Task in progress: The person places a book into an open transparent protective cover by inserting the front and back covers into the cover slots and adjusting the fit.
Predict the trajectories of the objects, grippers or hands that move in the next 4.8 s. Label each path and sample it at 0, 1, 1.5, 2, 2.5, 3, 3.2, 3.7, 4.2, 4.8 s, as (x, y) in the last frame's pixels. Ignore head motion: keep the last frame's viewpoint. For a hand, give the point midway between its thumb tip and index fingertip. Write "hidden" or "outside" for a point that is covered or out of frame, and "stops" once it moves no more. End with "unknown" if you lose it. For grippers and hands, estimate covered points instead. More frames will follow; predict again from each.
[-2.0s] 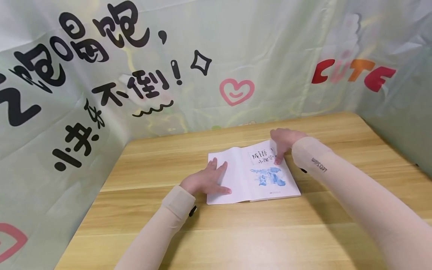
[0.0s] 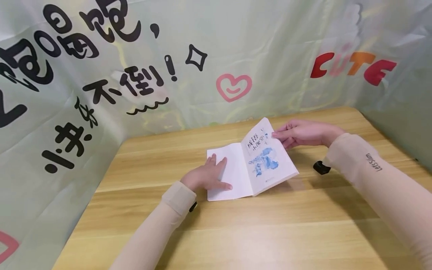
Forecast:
yellow paperback book: (248, 165) (238, 163) (231, 166) (228, 169) stops
left hand: (233, 173) (234, 172) (225, 156) (226, 159) (225, 161) (225, 162) (225, 162) (225, 164) (224, 164) (217, 170)
right hand: (274, 142) (245, 138) (234, 143) (229, 149) (224, 151) (223, 153) (223, 154) (221, 155) (221, 156) (230, 148)

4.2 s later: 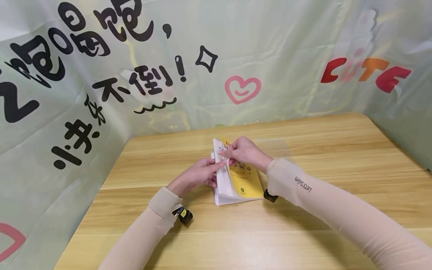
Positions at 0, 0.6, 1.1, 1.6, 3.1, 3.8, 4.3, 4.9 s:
transparent plastic book cover: (274, 152) (274, 152) (274, 152) (274, 152) (276, 173) stops
left hand: (230, 166) (222, 173) (217, 173) (225, 155) (254, 164) (256, 169) (258, 170) (260, 170)
right hand: (227, 158) (237, 151) (247, 146) (255, 147) (280, 167) (283, 170) stops

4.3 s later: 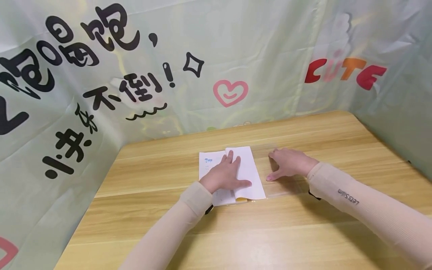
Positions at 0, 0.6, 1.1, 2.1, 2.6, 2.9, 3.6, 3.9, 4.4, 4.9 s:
yellow paperback book: (231, 175) (232, 175) (232, 175) (234, 176) (236, 175) (237, 174) (238, 175) (239, 174) (242, 175) (243, 174)
transparent plastic book cover: (267, 173) (268, 172) (268, 172) (269, 173) (274, 172) (275, 171) stops
left hand: (249, 170) (251, 169) (249, 170) (255, 170) (261, 169) (254, 167) (246, 174) (248, 174) (252, 176) (255, 177)

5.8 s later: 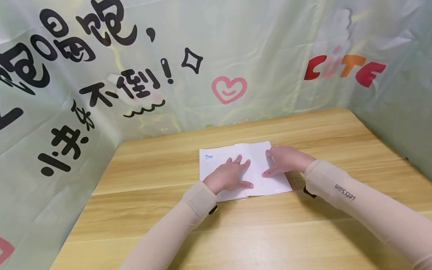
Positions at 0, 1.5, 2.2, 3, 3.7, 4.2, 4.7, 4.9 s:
yellow paperback book: (243, 170) (246, 168) (245, 168) (250, 167) (266, 164) (274, 162) stops
transparent plastic book cover: (274, 167) (276, 165) (270, 164) (268, 161) (278, 162) (285, 160) (283, 160) (281, 160)
left hand: (255, 174) (255, 170) (254, 169) (245, 166) (238, 170) (242, 171) stops
right hand: (269, 168) (286, 159) (278, 160) (288, 154) (304, 150) (310, 147) (306, 147) (303, 146)

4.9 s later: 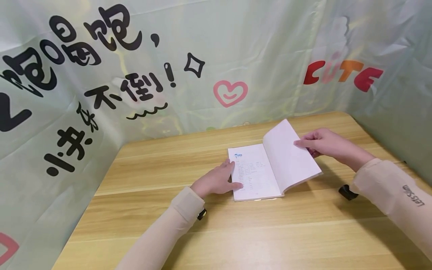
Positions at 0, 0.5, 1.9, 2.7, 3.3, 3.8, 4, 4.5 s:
yellow paperback book: (272, 165) (268, 165) (255, 170) stops
transparent plastic book cover: (281, 163) (276, 162) (263, 165) (259, 168) (258, 170) (257, 170) stops
right hand: (302, 149) (294, 147) (263, 148) (257, 150) (256, 163) (254, 172) (254, 176) (256, 182)

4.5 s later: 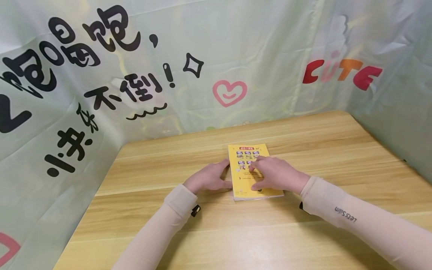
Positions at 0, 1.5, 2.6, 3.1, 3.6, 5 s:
yellow paperback book: (254, 171) (252, 163) (248, 158) (248, 158) (247, 159) (247, 151)
transparent plastic book cover: (254, 171) (252, 163) (248, 158) (248, 158) (247, 159) (247, 151)
right hand: (255, 181) (278, 178) (273, 175) (269, 175) stops

